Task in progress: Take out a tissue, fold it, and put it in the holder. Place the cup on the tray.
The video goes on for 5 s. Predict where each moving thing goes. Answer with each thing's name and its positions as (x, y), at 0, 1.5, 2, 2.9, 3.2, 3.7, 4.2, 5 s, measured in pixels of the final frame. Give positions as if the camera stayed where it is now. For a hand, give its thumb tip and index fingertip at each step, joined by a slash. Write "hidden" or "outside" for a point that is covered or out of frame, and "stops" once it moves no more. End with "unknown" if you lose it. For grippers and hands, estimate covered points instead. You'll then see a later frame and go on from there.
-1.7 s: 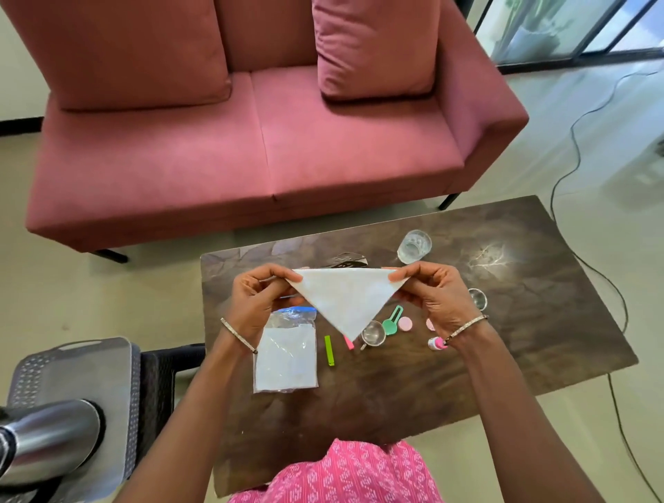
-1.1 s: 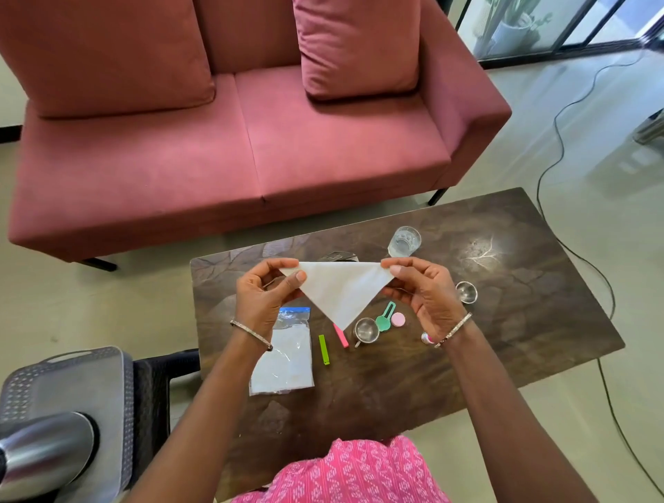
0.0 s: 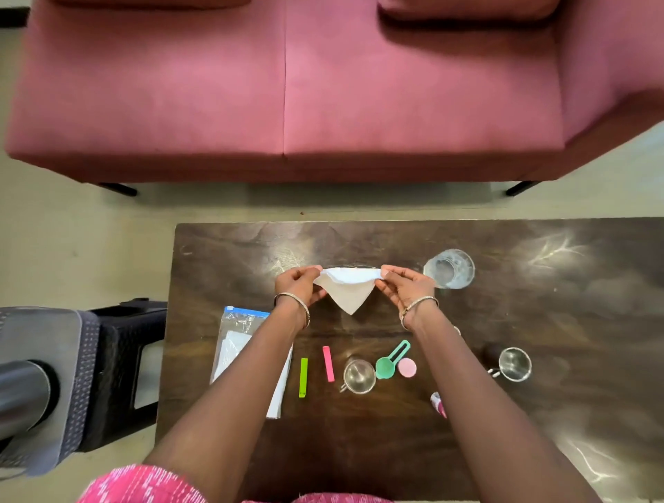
folded white tissue: (350, 287) (343, 268) stops
small steel cup: (359, 376) (359, 376) (359, 376) (359, 376) (360, 371) (355, 384) (288, 443) outside
small steel cup: (513, 364) (513, 364) (513, 364) (513, 364) (512, 364) (506, 365) (404, 433) outside
left hand: (320, 271)/(319, 272) (286, 303)/(291, 298) (289, 392)/(296, 390) (368, 396)/(354, 362) (378, 388)/(346, 358) (378, 397)/(347, 365) (312, 460)/(280, 428) outside
right hand: (381, 274)/(382, 271) (390, 299)/(390, 294) (384, 408)/(377, 403) (537, 403)/(531, 396) (517, 392)/(522, 350) (509, 388)/(505, 351) (396, 463)/(406, 420) outside

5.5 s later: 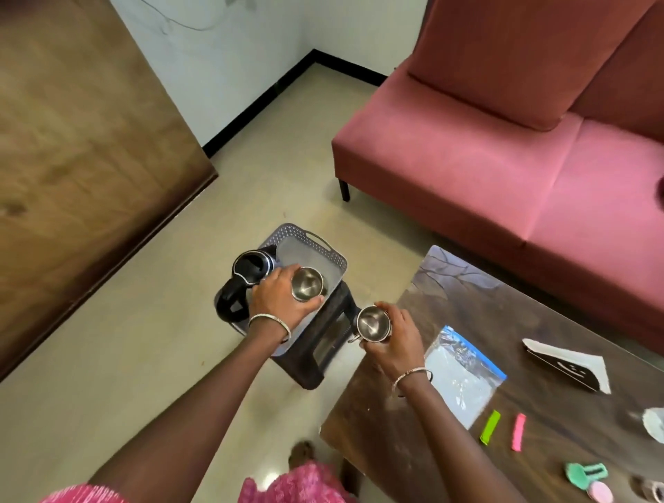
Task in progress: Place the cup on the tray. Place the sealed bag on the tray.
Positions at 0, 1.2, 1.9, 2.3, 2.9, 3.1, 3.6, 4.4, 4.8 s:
small steel cup: (306, 283) (289, 239) stops
small steel cup: (372, 324) (305, 253) stops
zip bag of tissues with blue seal: (463, 378) (463, 378) (463, 378) (463, 378) (463, 378) (463, 378) (448, 385) (454, 379) (479, 374)
left hand: (323, 297)/(299, 270) (293, 247)/(280, 231) (291, 250)/(285, 228) (292, 249)/(281, 229) (333, 250)/(332, 253) (380, 311)/(379, 314) (423, 330)/(425, 334) (450, 334)/(449, 336) (471, 350)/(470, 342)
right hand: (360, 347)/(375, 309) (306, 261)/(307, 242) (315, 262)/(312, 235) (314, 283)/(314, 259) (396, 349)/(397, 340) (440, 385)/(439, 376) (492, 379)/(509, 381) (495, 400)/(505, 394) (563, 426)/(570, 398)

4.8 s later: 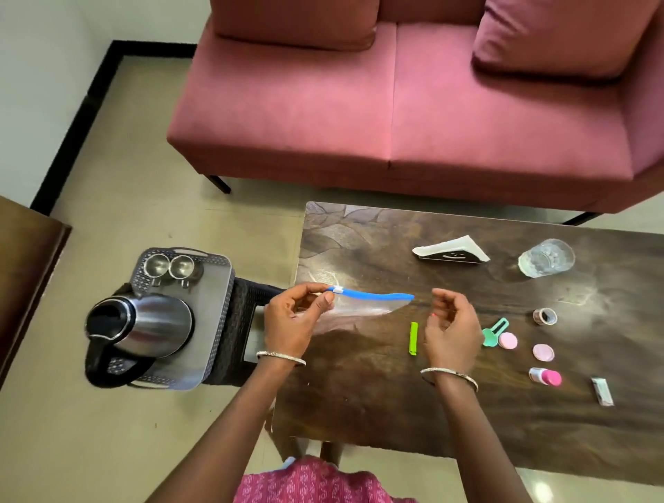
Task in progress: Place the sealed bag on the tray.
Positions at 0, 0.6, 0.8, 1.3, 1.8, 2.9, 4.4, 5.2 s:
zip bag of tissues with blue seal: (358, 309) (289, 415) (267, 443) (254, 404) (224, 408) (34, 276) (115, 259) (129, 259)
left hand: (331, 295)/(330, 288) (281, 389)/(277, 384) (241, 403)/(242, 396) (175, 376)/(175, 383) (140, 333)/(143, 342) (27, 246)/(17, 227) (119, 272)/(114, 258) (121, 283)/(126, 283)
right hand: (435, 316)/(432, 291) (293, 383)/(296, 379) (292, 401)/(307, 399) (358, 380)/(364, 377) (294, 397)/(324, 325) (104, 256)/(107, 221) (166, 257)/(174, 252) (178, 280)/(182, 273)

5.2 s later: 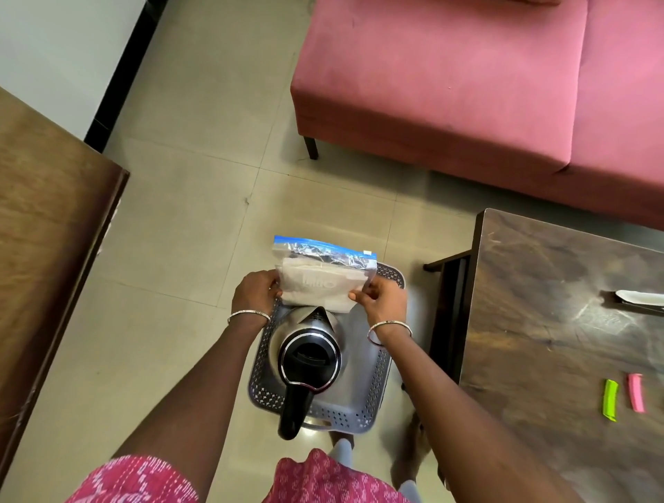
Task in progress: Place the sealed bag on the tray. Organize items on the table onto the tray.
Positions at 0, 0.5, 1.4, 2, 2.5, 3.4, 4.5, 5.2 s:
zip bag of tissues with blue seal: (323, 277) (330, 289) (378, 334) (341, 288) (319, 290) (322, 283) stops
left hand: (272, 289)/(278, 290) (266, 309)/(273, 301) (331, 394)/(336, 382) (311, 415)/(292, 413) (303, 421)/(287, 424) (328, 438)/(290, 419) outside (641, 412)/(634, 408)
right hand: (351, 299)/(355, 289) (356, 303)/(363, 301) (451, 382)/(446, 376) (374, 306)/(383, 286) (354, 294)/(360, 295) (427, 378)/(422, 371) outside outside

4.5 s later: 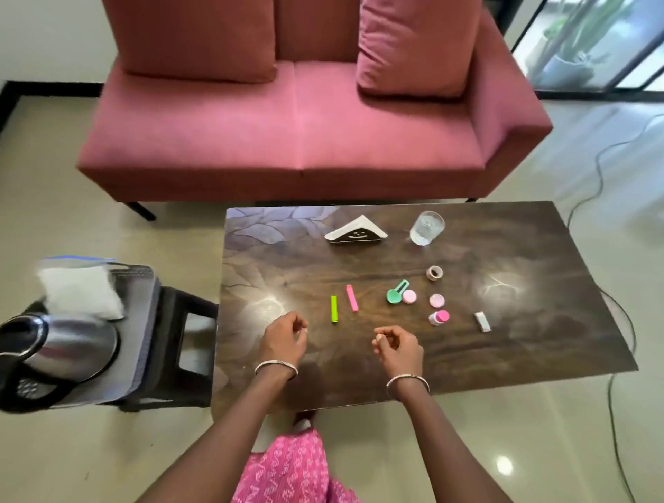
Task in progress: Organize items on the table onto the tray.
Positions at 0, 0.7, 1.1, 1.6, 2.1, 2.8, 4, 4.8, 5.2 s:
lime green sealing clip: (334, 309) (334, 309) (333, 303) (322, 308) (242, 313) (126, 299) (143, 289) stops
pink sealing clip: (352, 298) (352, 298) (349, 295) (347, 305) (283, 304) (145, 294) (146, 289) stops
left hand: (302, 333)/(307, 330) (334, 305)/(331, 305) (338, 305)/(330, 304) (330, 308)/(320, 305) (249, 312)/(239, 313) (126, 307)/(128, 307) (140, 298)/(140, 292) (172, 302)/(179, 294) (281, 310)/(287, 306)
right hand: (382, 342)/(374, 336) (368, 315)/(368, 312) (346, 302)/(354, 299) (343, 308)/(348, 308) (280, 315)/(291, 306) (140, 297)/(141, 292) (143, 292)/(143, 295) (223, 293)/(220, 294) (314, 307)/(311, 306)

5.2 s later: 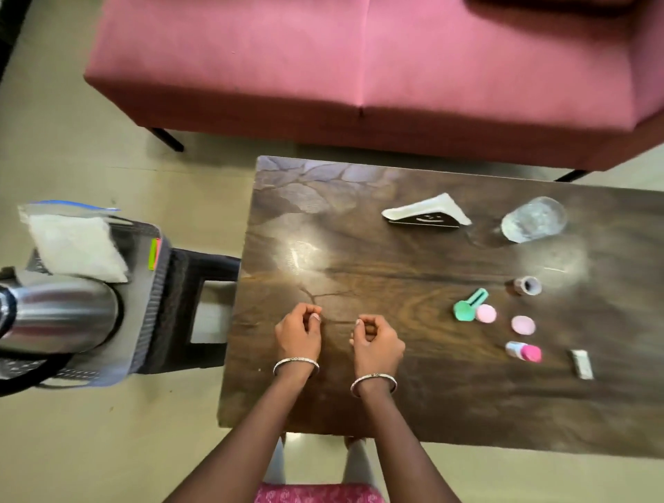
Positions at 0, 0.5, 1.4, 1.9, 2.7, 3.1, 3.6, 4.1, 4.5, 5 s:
mint green measuring scoop: (469, 307) (469, 307) (455, 307) (344, 314) (116, 286) (132, 255) (134, 258) (125, 261) stops
small white bottle with pink cap: (524, 352) (524, 352) (507, 340) (412, 322) (182, 322) (188, 305) (174, 290) (135, 271) (144, 273) (137, 273)
left hand: (314, 318)/(323, 313) (438, 305)/(440, 310) (461, 316)/(447, 299) (359, 324)/(344, 313) (125, 290)/(113, 290) (138, 265)/(125, 264) (148, 267)/(128, 260) (102, 306)/(107, 291) (113, 301)/(118, 292) (115, 301)/(119, 293)
right hand: (358, 322)/(355, 320) (513, 319)/(510, 321) (509, 344)/(514, 329) (405, 325)/(415, 318) (158, 331)/(170, 317) (168, 314)/(177, 299) (156, 298)/(165, 282) (130, 277)/(134, 261) (141, 271)/(148, 266) (133, 277)/(142, 257)

